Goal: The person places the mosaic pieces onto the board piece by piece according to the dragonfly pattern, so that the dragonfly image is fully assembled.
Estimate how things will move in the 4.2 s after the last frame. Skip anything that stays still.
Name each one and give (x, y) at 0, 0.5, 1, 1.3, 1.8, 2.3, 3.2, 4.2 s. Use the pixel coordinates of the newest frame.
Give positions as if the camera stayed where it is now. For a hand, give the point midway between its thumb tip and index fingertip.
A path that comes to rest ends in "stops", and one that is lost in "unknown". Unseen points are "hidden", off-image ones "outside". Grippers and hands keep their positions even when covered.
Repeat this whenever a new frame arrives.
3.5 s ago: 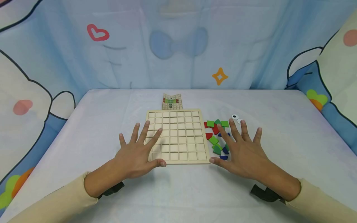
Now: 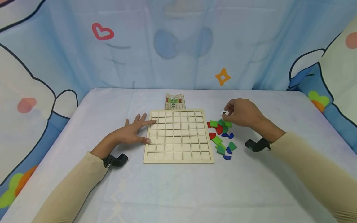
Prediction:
white round eye piece: (225, 113) (195, 114) (180, 118) (178, 117) stops
right hand: (233, 115) (205, 116) (190, 120) (187, 119) (186, 119) (186, 119) (187, 118) (257, 125)

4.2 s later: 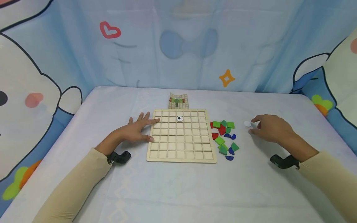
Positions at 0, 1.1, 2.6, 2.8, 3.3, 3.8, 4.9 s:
white round eye piece: (248, 124) (243, 119) (240, 120) stops
right hand: (260, 127) (251, 120) (248, 122) stops

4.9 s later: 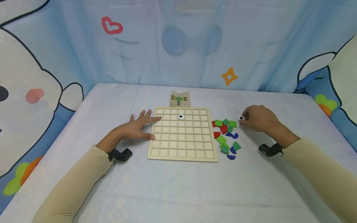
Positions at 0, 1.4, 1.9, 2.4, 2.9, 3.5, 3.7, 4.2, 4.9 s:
white round eye piece: (242, 118) (237, 116) (231, 116) (221, 118) (208, 119) (186, 116) (180, 115) (174, 114) (173, 116)
right hand: (250, 120) (245, 118) (238, 119) (230, 120) (216, 121) (195, 119) (190, 118) (184, 116) (183, 117)

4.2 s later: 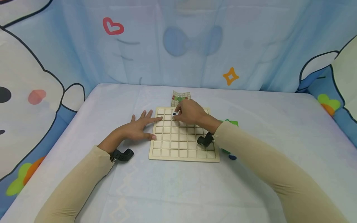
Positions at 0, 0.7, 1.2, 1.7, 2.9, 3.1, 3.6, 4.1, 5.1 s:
right hand: (185, 116) (184, 117) (184, 117) (184, 117) (185, 117) (185, 118) (185, 118) (187, 118) (223, 125)

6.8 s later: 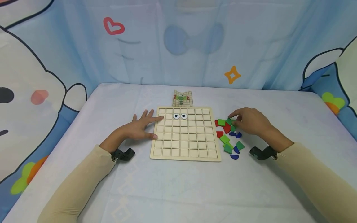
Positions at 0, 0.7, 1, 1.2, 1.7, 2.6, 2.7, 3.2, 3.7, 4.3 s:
dark green quarter-circle piece: (229, 121) (227, 120) (225, 118) (223, 117) (222, 116) (222, 116) (222, 116) (223, 116) (223, 116) (206, 115)
right hand: (240, 120) (237, 122) (237, 123) (236, 122) (233, 118) (232, 116) (232, 116) (234, 117) (235, 117) (219, 117)

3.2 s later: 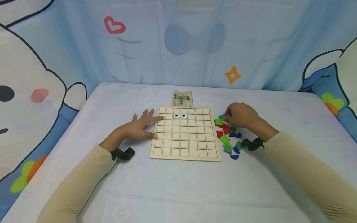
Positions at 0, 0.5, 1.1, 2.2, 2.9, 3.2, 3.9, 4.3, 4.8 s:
dark green quarter-circle piece: (223, 116) (223, 116) (206, 115) (177, 123) stops
right hand: (234, 117) (235, 118) (219, 117) (189, 124) stops

